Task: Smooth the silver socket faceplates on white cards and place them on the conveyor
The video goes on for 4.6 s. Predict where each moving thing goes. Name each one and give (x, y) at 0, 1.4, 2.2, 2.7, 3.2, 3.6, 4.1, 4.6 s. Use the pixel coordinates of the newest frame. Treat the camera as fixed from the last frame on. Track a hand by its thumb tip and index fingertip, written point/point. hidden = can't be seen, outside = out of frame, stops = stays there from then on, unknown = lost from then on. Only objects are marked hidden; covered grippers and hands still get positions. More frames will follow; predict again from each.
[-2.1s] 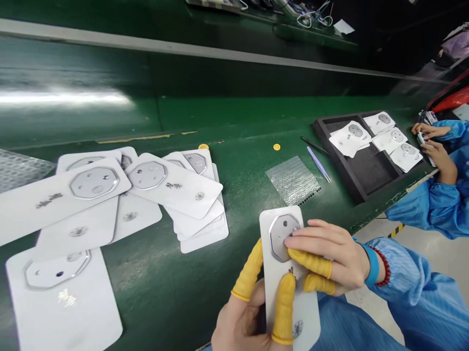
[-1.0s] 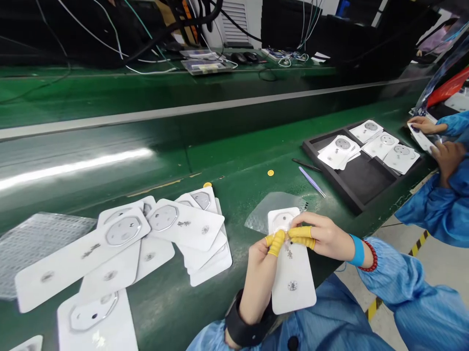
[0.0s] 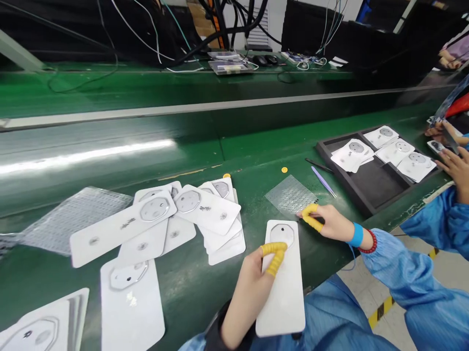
white card with silver faceplate: (282, 278) (306, 302) (311, 308) (311, 305) (302, 271) (350, 155) stops
clear plastic sheet with black dots: (291, 197) (290, 197) (290, 197) (290, 197) (290, 197) (290, 197) (288, 199) (279, 207)
left hand: (286, 253)/(282, 244) (301, 290)/(290, 265) (307, 292)/(294, 263) (310, 288)/(294, 259) unknown
right hand: (307, 218)/(302, 218) (304, 252)/(291, 260) (316, 272)/(294, 259) (316, 288)/(296, 273) (314, 262)/(308, 221) (360, 144)/(370, 136) (302, 221)/(294, 222) (291, 236)/(284, 236)

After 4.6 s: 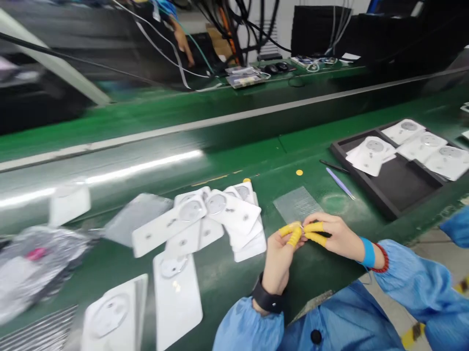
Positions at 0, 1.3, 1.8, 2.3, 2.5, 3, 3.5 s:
white card with silver faceplate: (70, 204) (70, 204) (156, 225) (246, 247) (296, 281) (307, 305) (294, 302)
clear plastic sheet with black dots: (298, 209) hidden (299, 231) (293, 217) (295, 212) stops
left hand: (309, 228)/(307, 228) (129, 185)/(125, 187) unknown

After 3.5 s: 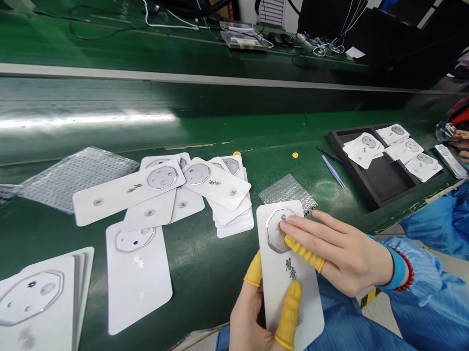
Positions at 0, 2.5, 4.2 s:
white card with silver faceplate: (290, 275) (299, 265) (294, 235)
left hand: (299, 278)/(277, 241) (306, 266)/(267, 230) (302, 216)/(297, 228)
right hand: (322, 254)/(286, 237) (316, 259)/(300, 235) (304, 223)/(296, 226)

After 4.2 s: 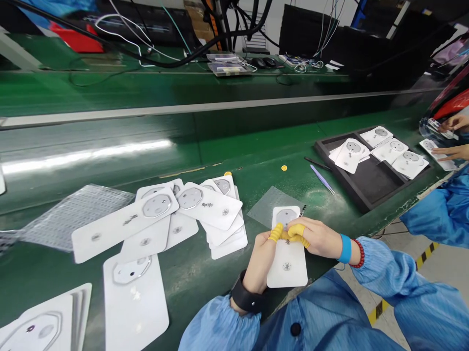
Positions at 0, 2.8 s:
white card with silver faceplate: (287, 248) (309, 291)
right hand: (297, 234)/(289, 238) (312, 285)/(291, 253)

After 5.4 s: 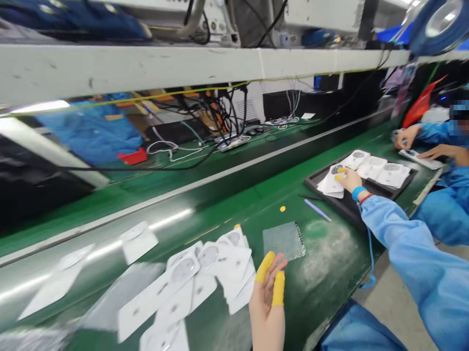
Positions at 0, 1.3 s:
clear plastic sheet with black dots: (284, 242) (291, 252)
left hand: (273, 273)/(269, 257) (302, 271)/(298, 264)
right hand: (331, 170)/(331, 161) (310, 276)/(299, 275)

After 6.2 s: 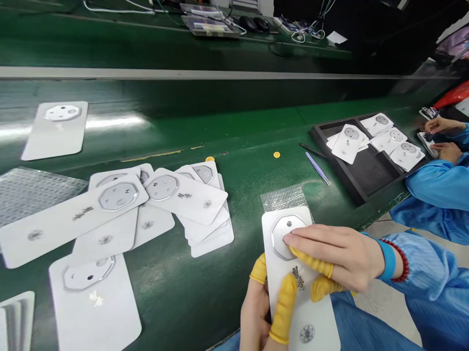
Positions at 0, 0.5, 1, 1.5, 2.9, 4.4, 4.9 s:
white card with silver faceplate: (299, 283) (300, 280) (299, 280) (300, 282) (289, 257) (292, 305) (297, 311)
left hand: (295, 267)/(275, 237) (297, 260)/(279, 233) (290, 268)/(271, 240) (296, 267)/(280, 238) (295, 229)/(293, 237) (304, 281)/(285, 253) (306, 284)/(285, 250)
right hand: (315, 280)/(293, 254) (327, 285)/(295, 253) (318, 280)/(292, 256) (322, 288)/(292, 258) (302, 228)/(294, 224) (292, 257)/(278, 267) (291, 263)/(276, 262)

